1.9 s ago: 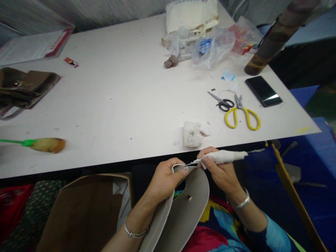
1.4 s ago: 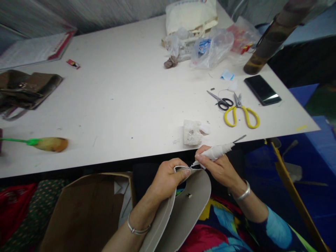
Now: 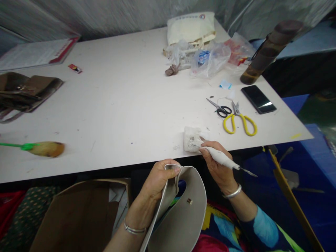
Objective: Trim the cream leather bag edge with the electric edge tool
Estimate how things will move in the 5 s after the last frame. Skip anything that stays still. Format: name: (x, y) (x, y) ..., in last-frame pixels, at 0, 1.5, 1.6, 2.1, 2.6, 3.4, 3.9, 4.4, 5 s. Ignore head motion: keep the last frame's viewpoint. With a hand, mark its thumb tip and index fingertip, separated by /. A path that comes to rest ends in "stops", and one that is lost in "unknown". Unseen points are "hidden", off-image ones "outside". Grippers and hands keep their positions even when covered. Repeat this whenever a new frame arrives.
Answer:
cream leather bag: (180, 209) (165, 221) (164, 220) (163, 221) (164, 212) (166, 200) (179, 171) (331, 182) (286, 183)
white wrapped edge tool: (222, 158) (213, 183) (217, 191) (199, 200) (207, 203) (221, 225) outside hidden (302, 168)
left hand: (183, 169)/(178, 169) (178, 172)/(173, 171) (179, 172)/(174, 171) (175, 181)/(171, 181) (186, 195)/(180, 191) (183, 198)/(189, 194) unknown
right hand: (201, 149)/(201, 149) (188, 182)/(186, 179) (193, 191)/(189, 184) (179, 193)/(181, 185) (185, 200)/(191, 189) (206, 206)/(205, 211) outside unknown

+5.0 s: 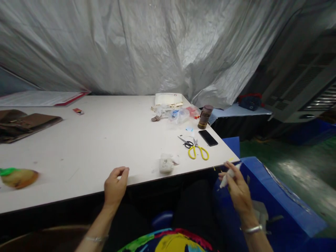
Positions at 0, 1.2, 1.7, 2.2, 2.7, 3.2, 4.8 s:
white wrapped edge tool: (230, 175) (200, 157) (203, 159) stops
left hand: (127, 169)/(127, 170) (132, 165)/(131, 165) (128, 165)/(128, 170) (129, 165)/(128, 169) (129, 165)/(128, 170) (129, 165)/(129, 170) (187, 215)/(187, 221)
right hand: (226, 175)/(228, 163) (199, 158)/(197, 151) (184, 177)/(180, 174) (181, 175)/(181, 177) (170, 190)/(176, 188) (169, 190)/(173, 196) (161, 219)/(163, 222)

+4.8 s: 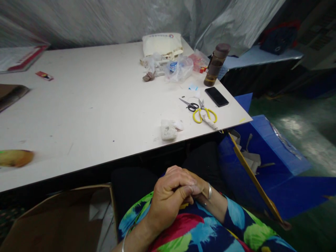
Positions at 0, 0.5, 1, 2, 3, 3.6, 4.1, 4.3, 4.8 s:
thin-framed eyeglasses: hidden hidden hidden hidden (173, 120) (175, 93) (174, 96) (171, 96) (171, 96)
left hand: (196, 185)/(197, 190) (194, 176)/(193, 184) (195, 174)/(192, 183) (122, 170)/(121, 171) (121, 138)/(121, 138) (122, 138)/(123, 139) (121, 138)/(124, 141) (123, 139)/(127, 144) (135, 144)/(137, 142)
right hand: (168, 184)/(170, 184) (180, 188)/(183, 190) (182, 186)/(189, 198) unknown

